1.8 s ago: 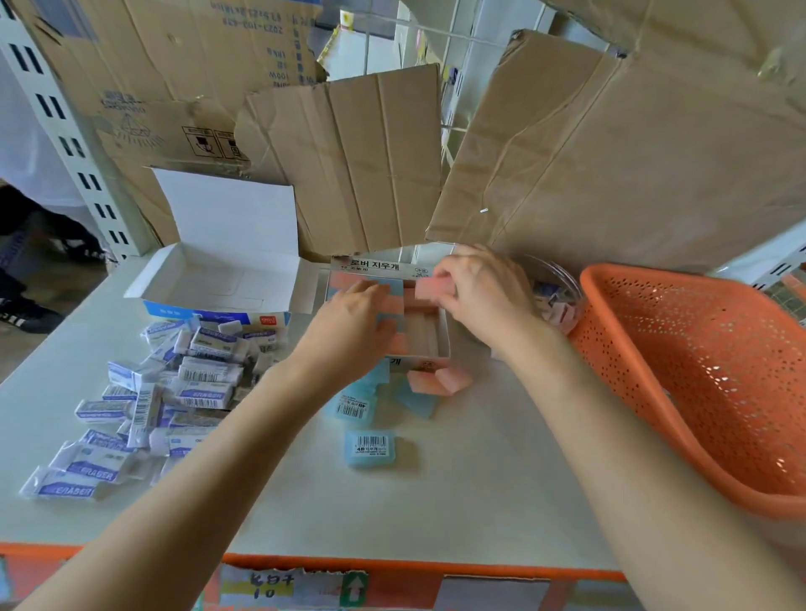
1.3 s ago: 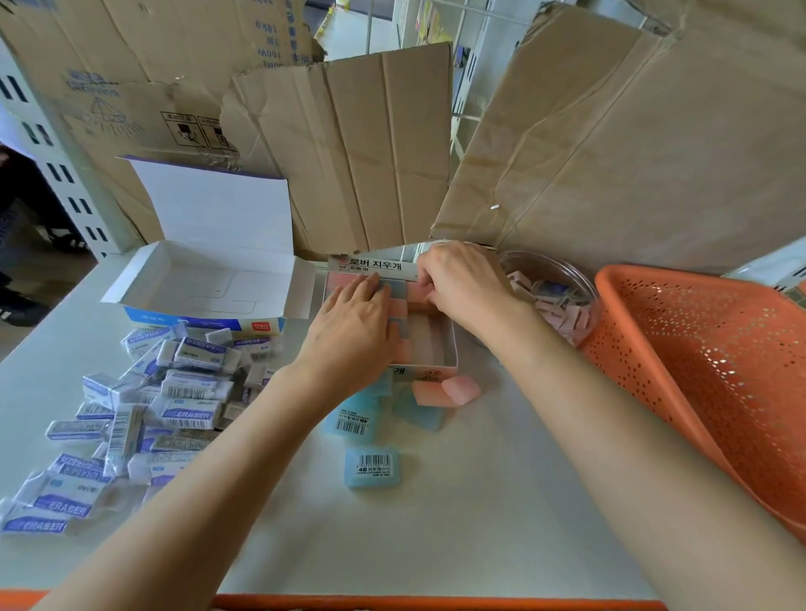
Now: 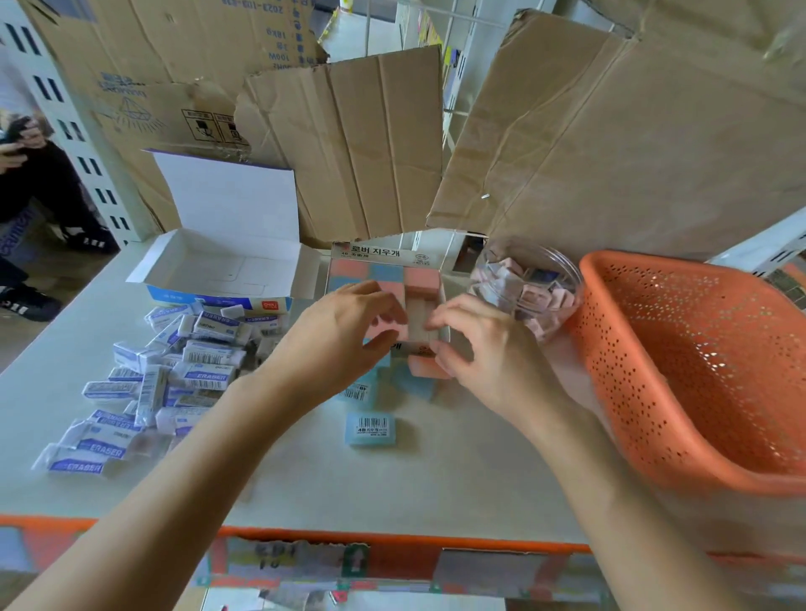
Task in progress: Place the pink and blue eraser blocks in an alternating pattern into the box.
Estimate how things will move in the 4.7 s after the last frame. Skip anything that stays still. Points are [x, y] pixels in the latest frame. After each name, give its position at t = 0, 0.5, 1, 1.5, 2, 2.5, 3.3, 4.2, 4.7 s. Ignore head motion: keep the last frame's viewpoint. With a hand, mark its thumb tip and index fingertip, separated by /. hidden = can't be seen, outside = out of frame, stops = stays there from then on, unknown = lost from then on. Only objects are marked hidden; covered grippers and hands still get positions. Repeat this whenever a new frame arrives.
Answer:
blue eraser block: [370, 428] [369, 422] [389, 372] [414, 352] [422, 339] [426, 300] hidden [422, 311] [422, 311]
left hand: [396, 326]/[404, 318] [388, 432]/[401, 398] [388, 379]/[383, 370] [412, 363]/[401, 344] [398, 312]/[407, 314] [392, 303]/[390, 277] [394, 303]/[391, 271] [365, 360]/[363, 335] [348, 366]/[360, 354]
right hand: [435, 341]/[427, 329] [429, 384]/[411, 368] [407, 384]/[392, 361] [413, 364]/[419, 321] [420, 358]/[418, 321] [428, 293]/[423, 280] [430, 291]/[420, 292] [437, 357]/[426, 332] [425, 356]/[426, 329]

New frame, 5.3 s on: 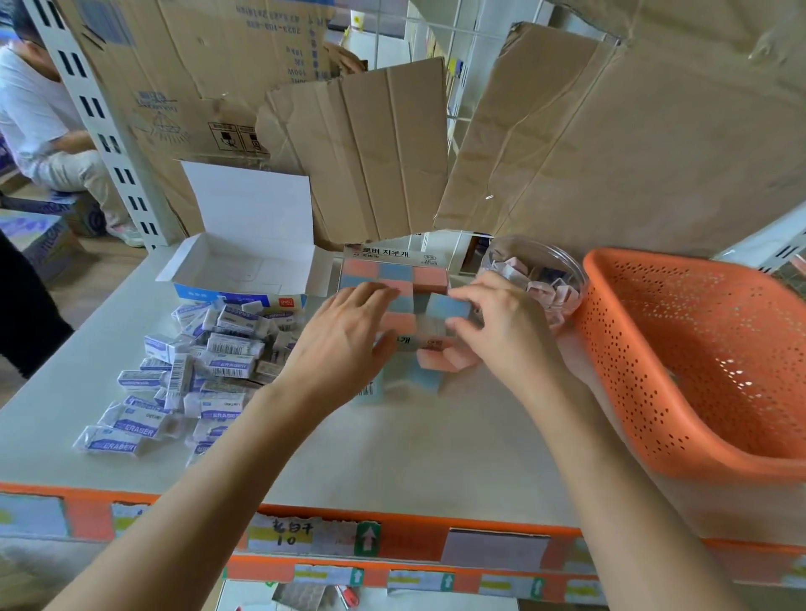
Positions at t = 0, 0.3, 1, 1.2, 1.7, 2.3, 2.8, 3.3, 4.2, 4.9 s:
blue eraser block: [448, 306] [428, 299] [427, 298] [429, 297] [429, 297] [429, 297] [429, 297] [429, 297] hidden hidden
blue eraser block: [368, 389] [368, 389] [368, 389] [368, 389] [358, 385] [391, 361] [413, 376] [433, 331] [425, 293] [429, 293]
left hand: [395, 326]/[398, 283] [402, 291]/[398, 264] [400, 295]/[396, 266] [396, 291]/[398, 272] [376, 394]/[374, 363] [386, 340]/[401, 349] [421, 348]/[415, 359] [415, 324]/[414, 330] [403, 294]/[397, 260] [437, 338]/[434, 325]
right hand: [446, 313]/[447, 283] [444, 290]/[431, 279] [444, 326]/[436, 308] [426, 300]/[424, 290] [442, 352]/[432, 335] [421, 350]/[404, 323] [418, 359]/[423, 311] [421, 346]/[424, 307] [436, 289]/[429, 285] [470, 342]/[454, 330]

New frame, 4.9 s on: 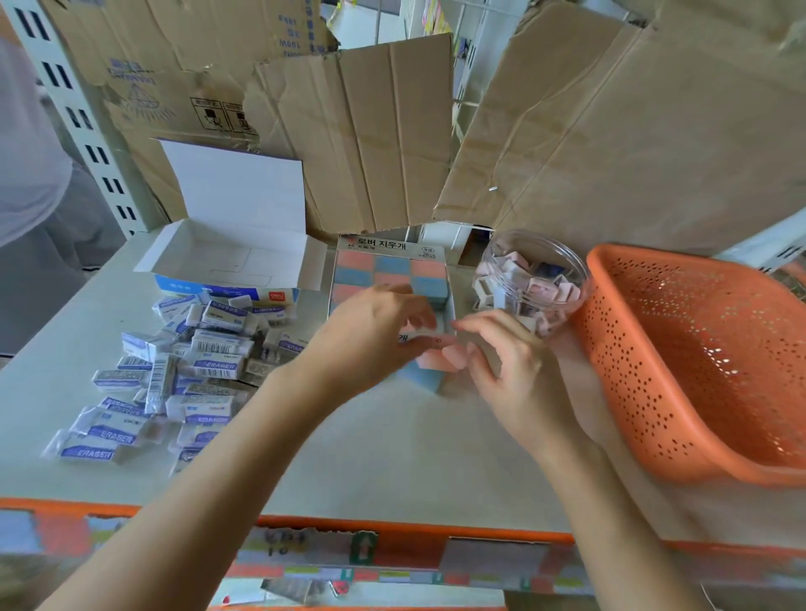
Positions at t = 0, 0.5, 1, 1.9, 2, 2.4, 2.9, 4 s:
pink eraser block: [432, 360] [439, 357] [434, 357] [428, 309] [427, 310] [428, 314] [434, 317] hidden
pink eraser block: [456, 355] [456, 355] [456, 355] [456, 355] [456, 355] [456, 355] [456, 355] [455, 329]
left hand: [436, 337]/[433, 323] [406, 376]/[425, 366] [419, 373]/[427, 358] [397, 295]/[386, 255] [397, 295]/[386, 255] [398, 297]/[387, 256] [418, 309]/[424, 297] [431, 320]/[428, 287]
right hand: [471, 341]/[454, 328] [480, 356]/[459, 333] [432, 374]/[422, 341] [446, 309]/[429, 300] [448, 320]/[428, 308] [439, 304]/[419, 303] [476, 331]/[458, 324] [446, 351]/[451, 314]

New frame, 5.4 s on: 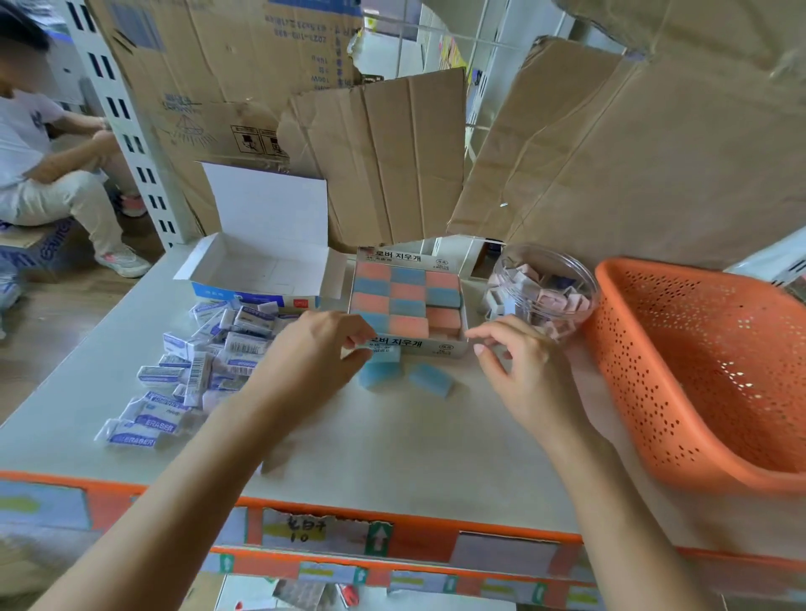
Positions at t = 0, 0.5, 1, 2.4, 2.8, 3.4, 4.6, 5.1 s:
blue eraser block: [384, 355] [388, 372] [397, 373] [441, 366] [446, 349] [451, 326] [450, 332] hidden
blue eraser block: [377, 374] [377, 374] [377, 374] [377, 374] [377, 374] [377, 374] [377, 374] [390, 398]
left hand: [366, 344]/[374, 333] [386, 395]/[389, 351] [399, 384]/[410, 367] [440, 357]/[437, 351] [436, 342]/[435, 344] [413, 336]/[422, 289] [402, 333]/[419, 294] [404, 405]/[406, 364]
right hand: [481, 345]/[467, 338] [458, 373]/[447, 367] [455, 376]/[443, 370] [441, 365]/[435, 340] [449, 356]/[442, 330] [455, 310]/[451, 312] [449, 321]/[439, 327] [457, 370]/[440, 366]

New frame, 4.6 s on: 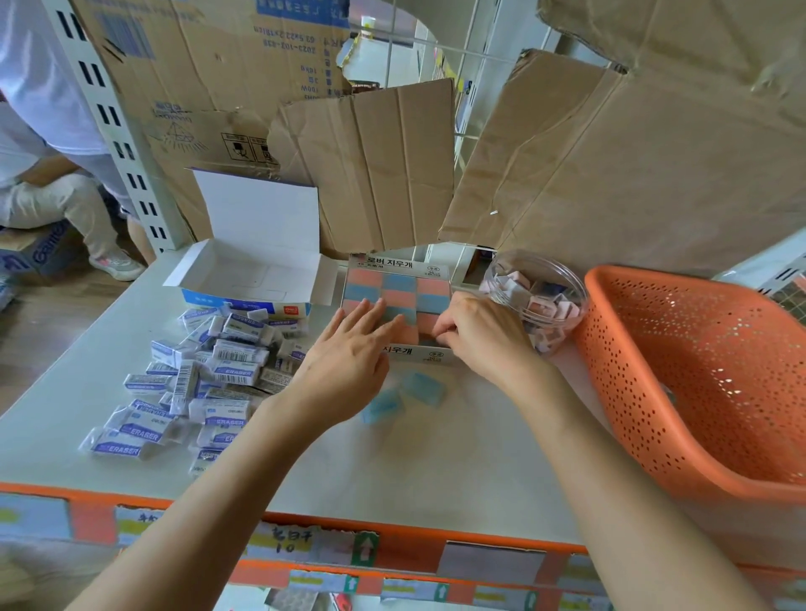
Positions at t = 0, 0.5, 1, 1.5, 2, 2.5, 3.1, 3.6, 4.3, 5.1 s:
blue eraser block: [379, 406] [380, 406] [403, 377] [423, 379] [445, 334] [438, 338] [437, 342] hidden hidden hidden
blue eraser block: [423, 388] [423, 388] [423, 388] [423, 388] [423, 388] [423, 388] [427, 390] [436, 372] [438, 332] [434, 335]
left hand: [392, 340]/[409, 301] [393, 413]/[396, 371] [417, 395]/[399, 365] [424, 372]/[422, 375] [400, 344]/[410, 299] [400, 345]/[413, 303] [421, 396]/[441, 366] [429, 385]/[422, 351] [409, 359]/[418, 310] [410, 361]/[408, 306]
right hand: [440, 328]/[430, 334] [446, 377]/[430, 373] [414, 384]/[416, 367] [430, 376]/[435, 364] [453, 321]/[448, 322] [438, 327]/[434, 327] [465, 376]/[453, 370] [436, 386]/[440, 357] [440, 335]/[439, 320] [434, 325]/[436, 330]

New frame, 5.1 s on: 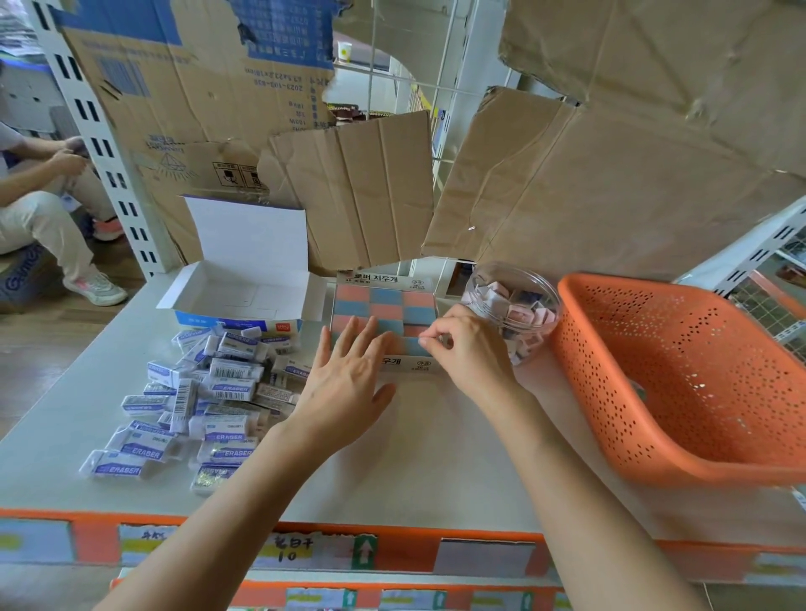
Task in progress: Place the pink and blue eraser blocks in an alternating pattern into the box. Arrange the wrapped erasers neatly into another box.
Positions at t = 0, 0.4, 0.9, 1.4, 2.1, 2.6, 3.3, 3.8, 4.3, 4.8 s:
wrapped white and purple eraser: hidden hidden hidden hidden hidden [214, 335] [261, 325] [242, 299] [241, 285] [216, 281]
left hand: [399, 371]/[395, 319] [398, 376]/[385, 314] [405, 380]/[403, 320] [393, 372]/[392, 315] [234, 331]/[236, 303] [240, 349]/[239, 335] [252, 295]/[249, 302] [244, 293]/[240, 299] [197, 294]/[202, 255] [189, 297]/[202, 254]
right hand: [421, 335]/[422, 340] [436, 363]/[432, 330] [432, 376]/[422, 339] [423, 372]/[415, 334] [337, 355]/[325, 320] [292, 336]/[286, 313] [274, 322]/[281, 296] [245, 305]/[255, 284] [244, 287]/[246, 274] [218, 266]/[222, 265]

